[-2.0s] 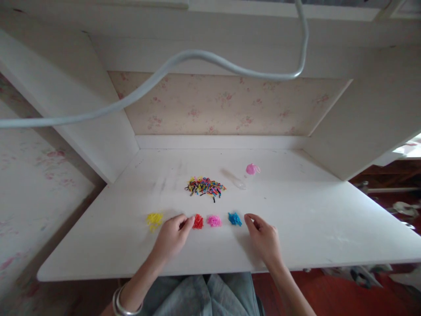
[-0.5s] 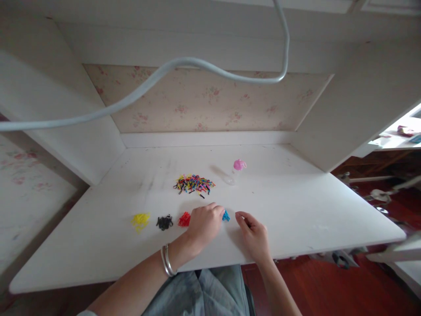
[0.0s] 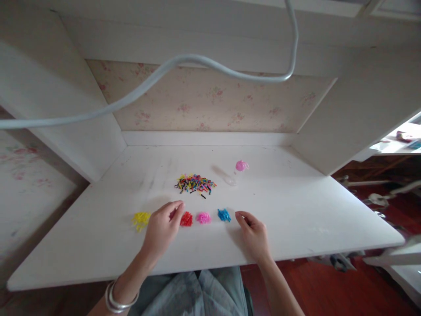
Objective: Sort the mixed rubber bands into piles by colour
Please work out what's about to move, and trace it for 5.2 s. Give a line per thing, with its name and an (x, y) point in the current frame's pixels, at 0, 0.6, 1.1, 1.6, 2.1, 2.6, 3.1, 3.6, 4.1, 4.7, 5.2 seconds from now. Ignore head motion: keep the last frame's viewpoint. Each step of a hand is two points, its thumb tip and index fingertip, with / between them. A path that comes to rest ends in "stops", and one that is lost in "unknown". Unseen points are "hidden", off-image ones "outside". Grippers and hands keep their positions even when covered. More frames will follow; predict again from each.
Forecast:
left hand: (184, 208)/(186, 207) (146, 227)/(149, 222) (146, 228)/(151, 223) (149, 228)/(153, 223) (150, 229)/(154, 224) (151, 229)/(155, 225) stops
right hand: (238, 214)/(235, 215) (211, 192)/(211, 193) (214, 189)/(214, 195) (217, 187)/(216, 189) (217, 186)/(216, 189) (217, 190)/(215, 188) (216, 191)/(212, 190) (216, 189)/(214, 190) (217, 187)/(214, 189) (217, 191)/(215, 189) (218, 191)/(214, 189)

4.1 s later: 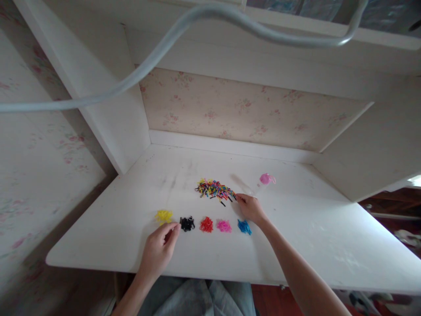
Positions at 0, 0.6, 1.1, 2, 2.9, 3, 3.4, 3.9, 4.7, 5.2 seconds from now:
blue rubber band: hidden hidden hidden hidden (233, 195) (235, 195) (237, 196) (248, 219) hidden hidden
left hand: (179, 229)/(181, 228) (178, 229)/(181, 228) (179, 230)/(181, 229) (179, 230)/(181, 228) (179, 230)/(181, 228) (179, 230)/(181, 228) (179, 230)/(181, 228) (180, 231)/(182, 229) (184, 228)/(185, 227) (222, 209)/(224, 208)
right hand: (238, 197)/(234, 198) (238, 200)/(235, 198) (239, 200)/(234, 198) (240, 203)/(233, 203) (237, 200)/(234, 199) (237, 198)/(235, 198) (241, 197)/(239, 198) (253, 223)/(250, 225) (256, 225)/(251, 226) (258, 224)/(252, 225)

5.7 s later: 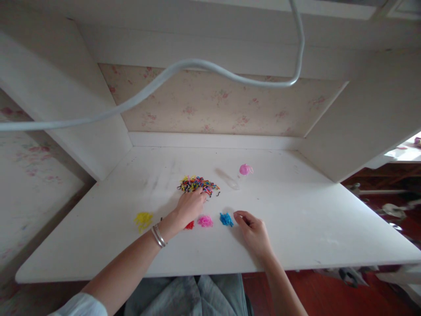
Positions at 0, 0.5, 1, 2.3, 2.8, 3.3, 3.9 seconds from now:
black rubber band: (185, 206) (162, 214) hidden hidden hidden hidden hidden
black rubber band: (218, 193) (218, 193) (218, 193) (208, 197) (163, 214) hidden hidden
left hand: (205, 198)/(204, 200) (158, 217)/(159, 220) (160, 221)/(160, 225) (140, 231)/(145, 232) (141, 231)/(147, 230) stops
right hand: (236, 215)/(233, 217) (235, 216)/(233, 217) (235, 216)/(233, 216) (207, 200)/(207, 202) (166, 216)/(169, 223) (172, 210)/(177, 215) (192, 195)/(194, 196)

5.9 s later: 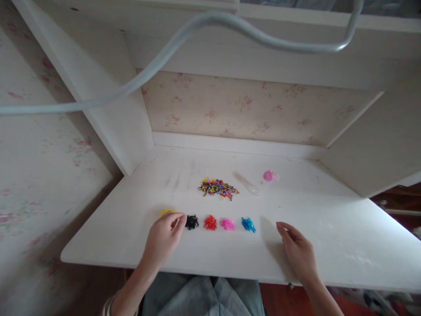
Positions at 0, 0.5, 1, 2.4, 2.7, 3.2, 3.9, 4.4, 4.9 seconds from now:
left hand: (185, 216)/(186, 218) (206, 195)/(204, 196) (200, 188)/(199, 189) (199, 187)/(199, 189) (198, 184)/(198, 186) (193, 180)/(193, 182) (187, 226)/(187, 224) (183, 231)/(184, 227) (184, 235)/(185, 231)
right hand: (278, 225)/(276, 224) (279, 227)/(274, 226) (278, 228)/(273, 227) (274, 227)/(270, 227) (274, 227)/(270, 227) (273, 228)/(270, 228) (272, 228)/(268, 228) (269, 222)/(265, 223) (227, 200)/(226, 199)

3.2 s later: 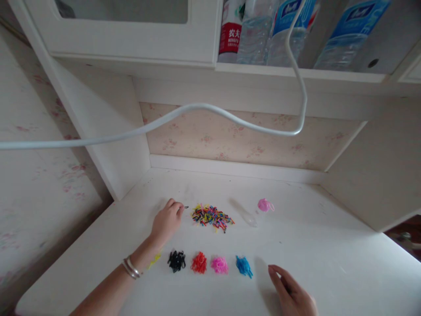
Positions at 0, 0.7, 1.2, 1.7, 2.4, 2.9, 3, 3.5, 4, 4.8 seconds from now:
yellow rubber band: hidden hidden hidden hidden (198, 230) (147, 253) hidden hidden hidden hidden
left hand: (182, 208)/(183, 210) (170, 265)/(171, 262) (165, 273)/(167, 267) (165, 279)/(168, 273) (168, 284)/(171, 281) (168, 291)/outside (168, 290)/(159, 315) (169, 289)/(158, 314) (187, 230)/(183, 238) (190, 214)/(191, 215)
right hand: (271, 271)/(268, 269) (269, 271)/(266, 270) (264, 263)/(262, 263) (218, 232)/(218, 230) (200, 231)/(200, 236) (152, 250)/(158, 257) (155, 248)/(160, 255) (234, 249)/(233, 250) (271, 265)/(269, 263) (272, 264)/(268, 263)

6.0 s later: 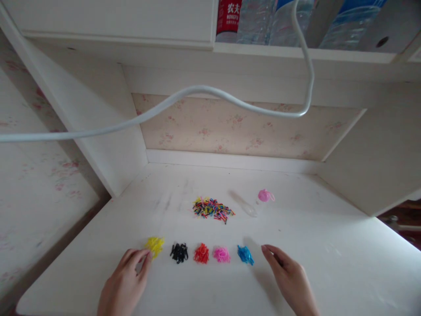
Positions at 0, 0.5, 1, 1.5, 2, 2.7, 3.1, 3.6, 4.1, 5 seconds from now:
yellow rubber band: hidden hidden hidden hidden hidden hidden (230, 210) (230, 211) (176, 235) hidden
left hand: (150, 257)/(148, 253) (155, 264)/(150, 260) (152, 264)/(150, 263) (152, 264)/(149, 266) (151, 264)/(148, 267) (152, 264)/(148, 266) (151, 264)/(149, 266) (152, 265)/(148, 267) (130, 262)/(124, 284) (147, 259)/(144, 276)
right hand: (263, 249)/(259, 250) (227, 219)/(226, 220) (222, 214)/(222, 216) (223, 215)/(224, 217) (228, 213)/(228, 215) (228, 215)/(227, 216) (232, 212)/(230, 213) (232, 211)/(232, 213) (180, 233)/(179, 240) (263, 266)/(262, 261)

